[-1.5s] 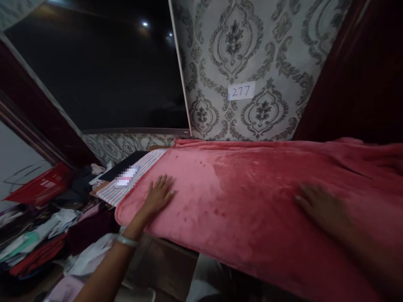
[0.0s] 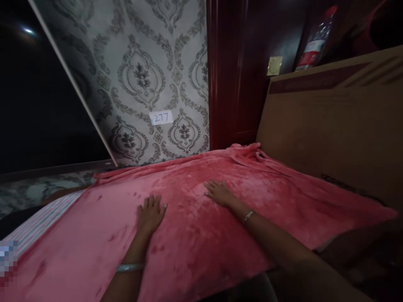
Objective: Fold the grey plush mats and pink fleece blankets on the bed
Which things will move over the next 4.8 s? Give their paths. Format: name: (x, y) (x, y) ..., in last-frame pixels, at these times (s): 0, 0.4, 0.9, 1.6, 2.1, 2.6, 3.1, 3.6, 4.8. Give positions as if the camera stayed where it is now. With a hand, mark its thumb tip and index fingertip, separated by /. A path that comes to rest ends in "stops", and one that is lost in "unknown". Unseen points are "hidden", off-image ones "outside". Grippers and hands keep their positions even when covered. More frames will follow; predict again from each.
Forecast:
right hand: (206, 194)/(205, 185) (266, 179)/(268, 174) (199, 193)/(195, 185) (265, 172)/(266, 169) (222, 205)/(217, 194) (226, 231)/(220, 211) (247, 175)/(249, 169) (190, 230)/(181, 211) outside

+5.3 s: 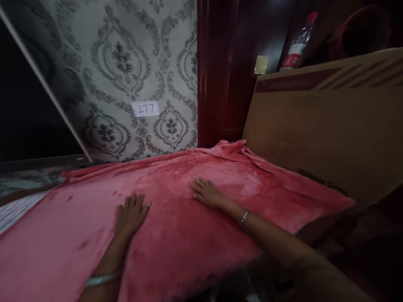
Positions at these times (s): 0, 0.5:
right hand: (193, 195)/(191, 184) (240, 171)/(242, 167)

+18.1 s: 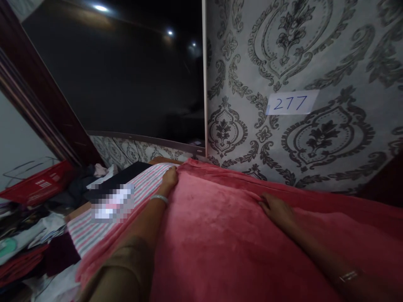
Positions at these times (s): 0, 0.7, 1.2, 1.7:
pink fleece blanket: (290, 247) (292, 253) (308, 280) outside
left hand: (176, 173)/(177, 171) (168, 180)/(166, 181) (143, 205)/(144, 207) (117, 233)/(123, 230)
right hand: (261, 201)/(258, 198) (265, 202)/(265, 204) unknown

